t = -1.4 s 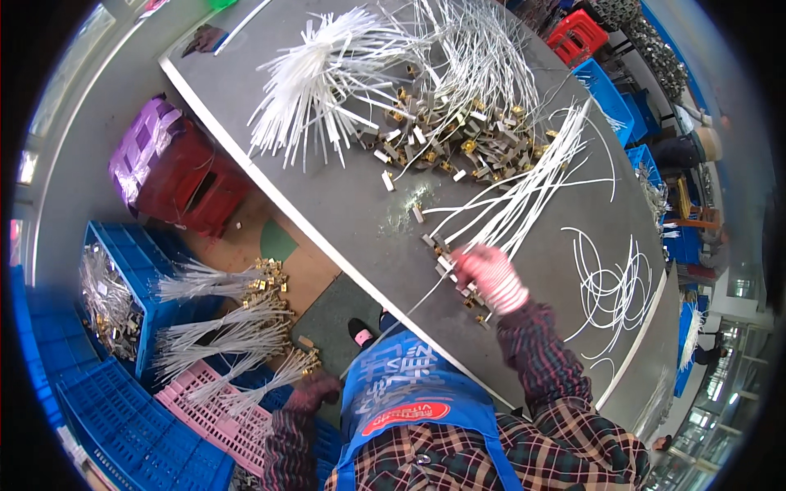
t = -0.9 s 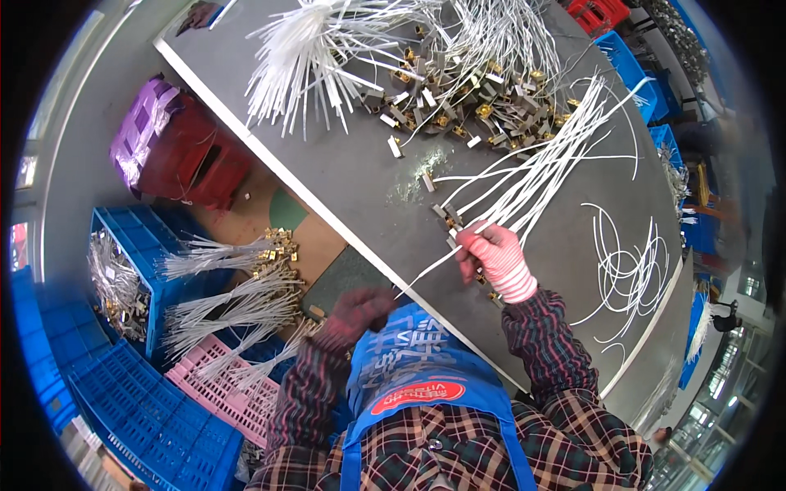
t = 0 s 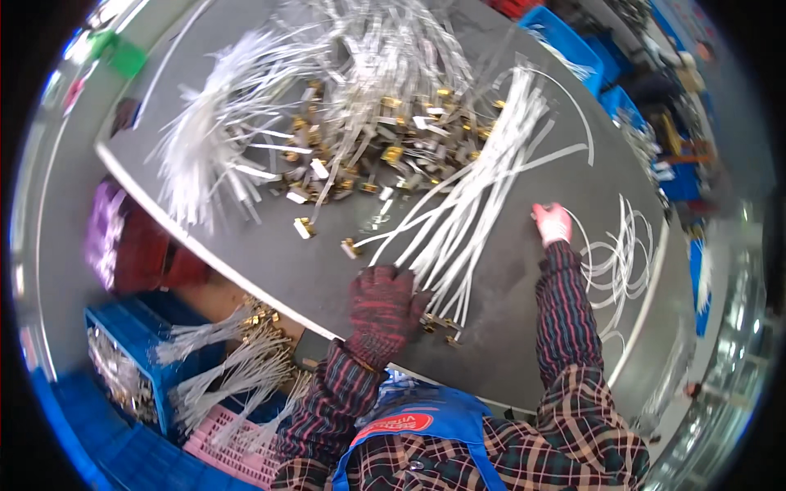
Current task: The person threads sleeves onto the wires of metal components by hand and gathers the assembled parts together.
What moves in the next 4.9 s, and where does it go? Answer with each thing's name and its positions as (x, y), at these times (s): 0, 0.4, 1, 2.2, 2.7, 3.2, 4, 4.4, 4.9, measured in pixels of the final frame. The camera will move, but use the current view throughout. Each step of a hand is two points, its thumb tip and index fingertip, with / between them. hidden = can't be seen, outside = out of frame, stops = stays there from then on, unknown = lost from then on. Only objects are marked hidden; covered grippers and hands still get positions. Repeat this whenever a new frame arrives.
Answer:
white wire sleeve: (585, 239) (579, 191) (344, 213) (385, 227) (363, 321) (450, 272) (477, 268) (452, 259) (466, 267)
metal component with wire: (305, 227) (302, 216) (335, 290) (315, 412) (325, 404) (333, 385) (351, 379) (358, 374) (358, 365)
left hand: (414, 292)/(399, 269) (321, 234)/(306, 217) (333, 299)/(344, 298) (311, 419)/(316, 421) (320, 413)/(328, 411) (346, 380)/(354, 380) (346, 334)/(361, 347) (351, 325)/(367, 335) (354, 315)/(369, 324)
right hand: (534, 206)/(546, 212) (530, 225)/(527, 224) (349, 250)/(337, 249) (395, 220)/(385, 213) (358, 344)/(353, 338) (408, 302)/(408, 302) (430, 298)/(431, 302) (405, 305)/(406, 310) (423, 300)/(426, 302)

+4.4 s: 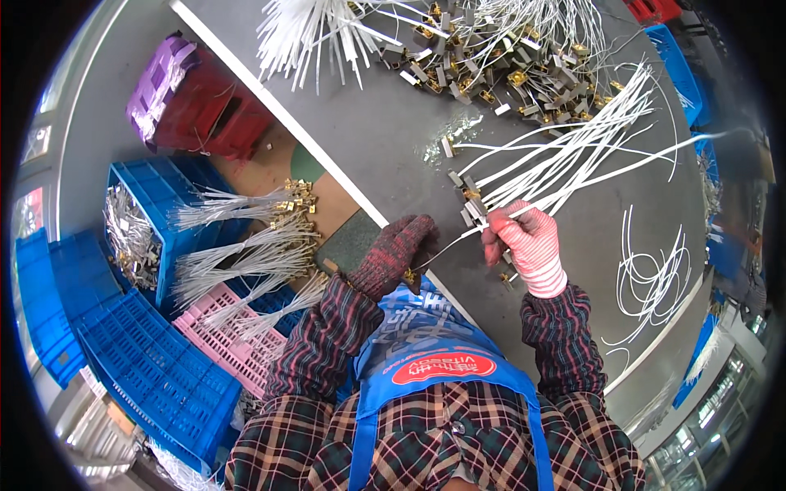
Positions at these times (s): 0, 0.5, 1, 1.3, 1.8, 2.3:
white wire sleeve: (589, 183) (599, 197) (588, 211) (596, 195) hidden hidden
metal component with wire: (413, 279) (416, 269) (422, 262) (439, 256) hidden hidden
bundle of sleeved wire components: (555, 160) (555, 160) (555, 160) (555, 160) (555, 160) (592, 167)
left hand: (427, 223)/(435, 240) (433, 214)/(443, 230) (441, 201)/(452, 221) (464, 210)/(468, 214) (522, 158)/(513, 133) (555, 194)/(537, 180)
right hand: (499, 220)/(497, 226) (524, 220)/(523, 224) (464, 245)/(464, 246) (468, 240)/(467, 243) (528, 244)/(536, 240) (529, 212)/(523, 202)

